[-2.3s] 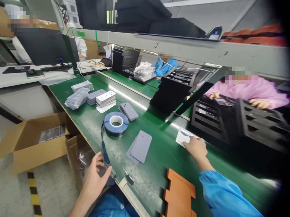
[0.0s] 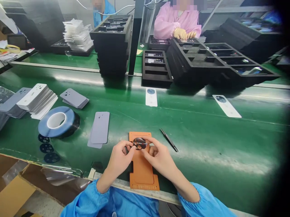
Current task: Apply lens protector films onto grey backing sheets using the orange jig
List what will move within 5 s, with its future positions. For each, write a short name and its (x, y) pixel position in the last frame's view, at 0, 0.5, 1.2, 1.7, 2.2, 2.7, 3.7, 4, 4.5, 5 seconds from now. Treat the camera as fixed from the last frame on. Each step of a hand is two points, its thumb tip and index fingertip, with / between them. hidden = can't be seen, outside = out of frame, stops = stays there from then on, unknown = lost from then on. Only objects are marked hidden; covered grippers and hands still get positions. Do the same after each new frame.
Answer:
white and grey phone back cover: (100, 127) (100, 127) (100, 127) (100, 127) (100, 127) (100, 127) (106, 130) (138, 144) (148, 157) (145, 158)
round black lens protector: (139, 143) (139, 150) (141, 144) (141, 143) (141, 143) (141, 143) (142, 143) (142, 143) hidden hidden
left hand: (134, 147)/(134, 147) (138, 146)/(141, 142) (133, 143)/(131, 137) (134, 143)/(132, 138) (134, 143)/(133, 138) (134, 143)/(132, 138) (97, 140)/(100, 134) (123, 160)/(129, 149) (146, 184)/(151, 168) (147, 185)/(150, 169)
right hand: (144, 150)/(140, 139) (144, 147)/(142, 141) (146, 140)/(143, 139) (145, 140)/(143, 138) (146, 140)/(144, 138) (147, 141)/(148, 140) (149, 135)/(148, 134) (148, 135)/(145, 124) (145, 142)/(142, 135) (145, 147)/(139, 135)

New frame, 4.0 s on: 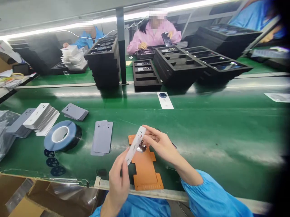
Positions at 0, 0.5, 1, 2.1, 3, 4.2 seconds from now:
white and grey phone back cover: (135, 145) (147, 157) (145, 158) (133, 161) (131, 102) (152, 99)
round black lens protector: (142, 146) hidden hidden hidden (130, 96) (150, 95)
left hand: (125, 162)/(128, 151) (150, 186)/(152, 168) (152, 187)/(152, 169) (131, 178)/(131, 164) (75, 174)/(68, 165) (66, 146)/(62, 141)
right hand: (143, 135)/(141, 126) (143, 143)/(139, 136) (144, 148)/(137, 138) (146, 168)/(143, 153) (138, 104)/(138, 102) (106, 139)/(105, 135)

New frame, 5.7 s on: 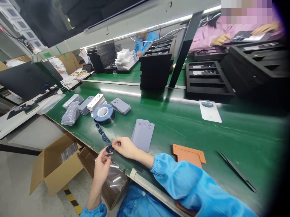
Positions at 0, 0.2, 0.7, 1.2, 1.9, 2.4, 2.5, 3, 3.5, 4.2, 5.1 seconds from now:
white and grey phone back cover: (144, 136) (144, 136) (144, 136) (144, 136) (144, 136) (144, 136) (144, 136) (147, 134) (164, 148) (203, 170) (200, 184)
round black lens protector: (110, 149) (125, 147) (194, 160) (195, 160) (194, 161) (194, 162) (195, 161) (196, 162) (196, 162) hidden hidden
left hand: (112, 156)/(107, 147) (107, 157)/(99, 147) (177, 159)/(176, 157) (182, 157)/(177, 156) (183, 159)/(176, 156) (183, 159)/(178, 157) (182, 159)/(178, 156) (156, 149)/(151, 137) (158, 153)/(156, 150) (190, 193)/(202, 180) (197, 212)/(199, 191)
right hand: (114, 146)/(112, 147) (129, 148)/(129, 151) (201, 162)/(197, 148) (202, 161)/(198, 147) (200, 162)/(196, 148) (202, 160)/(198, 148) (202, 160)/(197, 148) (206, 160)/(200, 148) (208, 157)/(202, 144) (234, 169)/(199, 154) (204, 167)/(191, 152)

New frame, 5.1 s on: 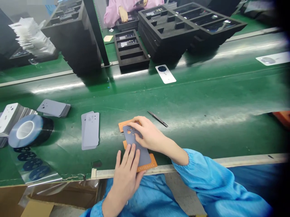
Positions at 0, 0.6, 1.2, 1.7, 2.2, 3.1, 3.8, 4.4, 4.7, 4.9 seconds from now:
white and grey phone back cover: (136, 146) (139, 143) (142, 141) (140, 144) (130, 127) (137, 82) stops
round black lens protector: hidden hidden hidden hidden (121, 119) (135, 77) stops
round black lens protector: hidden hidden hidden hidden hidden hidden (36, 180) (44, 181) (80, 149) (116, 136)
left hand: (141, 167)/(139, 150) (141, 167)/(139, 152) (142, 168)/(138, 151) (118, 154)/(114, 140) (97, 149)/(94, 139) (53, 184)/(50, 174) (58, 187)/(55, 170) (55, 185)/(41, 176) (61, 179)/(47, 175) (100, 150)/(101, 147)
right hand: (137, 132)/(127, 125) (124, 154)/(126, 133) (126, 145)/(125, 132) (135, 159)/(131, 141) (119, 134)/(118, 124) (84, 124)/(84, 122) (50, 174)/(46, 167) (61, 162)/(63, 164) (96, 139)/(96, 133) (126, 128)/(125, 119)

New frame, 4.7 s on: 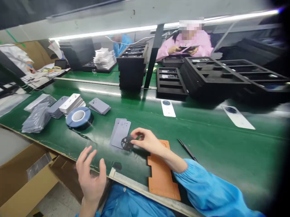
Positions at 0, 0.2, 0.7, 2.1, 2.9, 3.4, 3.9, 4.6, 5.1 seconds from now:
white and grey phone back cover: (121, 133) (121, 133) (121, 133) (121, 133) (122, 132) (127, 132) (160, 162) (161, 168) (159, 162)
round black lens protector: (127, 143) (155, 146) (166, 148) (167, 148) (166, 149) (166, 149) (166, 149) hidden hidden
left hand: (101, 159)/(96, 151) (132, 153)/(133, 151) (153, 149)/(150, 149) (154, 149)/(150, 149) (127, 141)/(122, 133) (125, 142)/(127, 135) (160, 177)/(167, 161) (165, 194)/(167, 171) (165, 193)/(167, 173)
right hand: (131, 142)/(131, 137) (159, 145)/(158, 137) (166, 149)/(165, 139) (169, 149)/(168, 138) (173, 151)/(168, 139) (172, 145)/(169, 138) (177, 141)/(165, 134) (167, 152)/(161, 144) (155, 166)/(152, 150)

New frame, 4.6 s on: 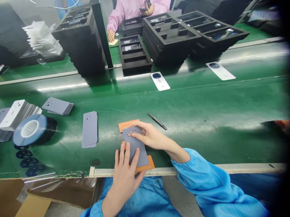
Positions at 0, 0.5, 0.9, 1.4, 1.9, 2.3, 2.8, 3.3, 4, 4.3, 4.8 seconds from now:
white and grey phone back cover: (135, 146) (136, 142) (137, 140) (138, 146) (129, 134) (130, 84) (133, 85) stops
round black lens protector: hidden hidden hidden hidden (122, 123) (129, 78) (132, 79) stops
round black lens protector: hidden hidden hidden hidden hidden hidden hidden (50, 166) (91, 143) (124, 136) (131, 132)
left hand: (142, 167)/(139, 149) (141, 167)/(139, 150) (141, 167)/(139, 149) (118, 157)/(118, 143) (102, 149)/(102, 138) (55, 173)/(24, 181) (42, 173)/(45, 170) (50, 175)/(49, 163) (60, 173)/(62, 168) (108, 146)/(111, 144) (124, 133)/(122, 134)
right hand: (132, 133)/(126, 128) (128, 148)/(124, 135) (124, 146)/(124, 130) (129, 158)/(124, 143) (120, 139)/(119, 127) (121, 91)/(121, 87) (81, 119)/(81, 117) (50, 165)/(43, 163) (93, 142)/(98, 144) (129, 138)/(129, 138) (135, 132)/(133, 127)

